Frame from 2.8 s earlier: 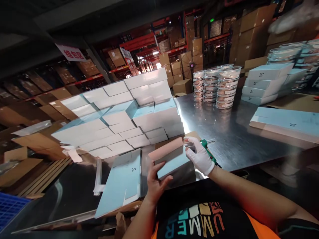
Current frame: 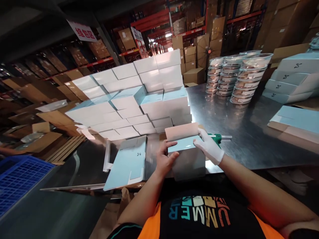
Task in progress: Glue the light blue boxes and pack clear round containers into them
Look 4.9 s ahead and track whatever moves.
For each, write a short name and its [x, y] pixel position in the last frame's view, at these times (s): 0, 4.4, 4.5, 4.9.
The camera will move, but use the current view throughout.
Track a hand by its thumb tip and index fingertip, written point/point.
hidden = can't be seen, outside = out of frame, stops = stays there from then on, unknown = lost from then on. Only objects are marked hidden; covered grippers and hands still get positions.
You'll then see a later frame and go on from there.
light blue box: [185, 153] [154, 96] stops
light blue box: [128, 162] [132, 159] [132, 160] [124, 153]
left hand: [178, 152]/[176, 144] [126, 159]/[113, 163] [125, 161]/[113, 163] [118, 149]/[108, 148]

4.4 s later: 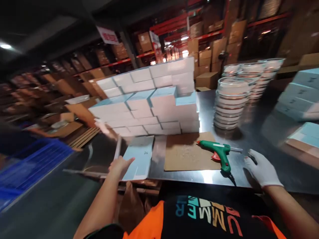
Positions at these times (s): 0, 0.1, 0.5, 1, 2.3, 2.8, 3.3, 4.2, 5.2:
light blue box: [138, 157] [138, 158] [131, 151] [180, 162] [183, 164] [195, 158] [193, 163] [197, 168] [169, 139]
green hot glue gun: [219, 151] [219, 151] [219, 151] [219, 151] [222, 144] [220, 162] [231, 142] [227, 151] [227, 151]
clear round container: [234, 85] [234, 85] [234, 85] [234, 85] [234, 85] [234, 85] [234, 85] [234, 85] [240, 75]
left hand: [133, 157]/[121, 158] [132, 158]/[121, 158] [127, 146]/[118, 145] [173, 167]/[177, 153] [166, 153]/[165, 144] [194, 158]/[187, 147] [184, 154]/[179, 144] [181, 156]/[183, 152] [163, 154]/[155, 142]

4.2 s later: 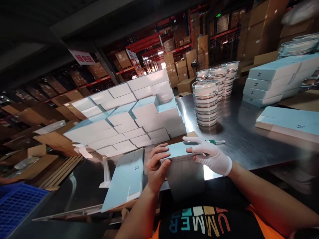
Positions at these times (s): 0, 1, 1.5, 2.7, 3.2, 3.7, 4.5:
light blue box: [183, 166] [157, 145] [189, 162] [172, 158] [176, 157] [178, 159] [180, 160]
green hot glue gun: [211, 142] [211, 142] hidden [205, 146] [210, 156] [209, 151] [207, 142]
clear round container: [205, 88] [206, 77] [179, 145] hidden hidden hidden hidden
left hand: [167, 158]/[168, 154] [153, 162]/[144, 153] [180, 174]/[170, 158] [167, 163]/[163, 154] [169, 157]/[167, 151] [174, 160]/[169, 152] [170, 162]/[164, 153]
right hand: [193, 157]/[186, 151] [211, 77]/[211, 79] [182, 138]/[186, 140] [208, 156]/[209, 147] [203, 160]/[200, 154] unknown

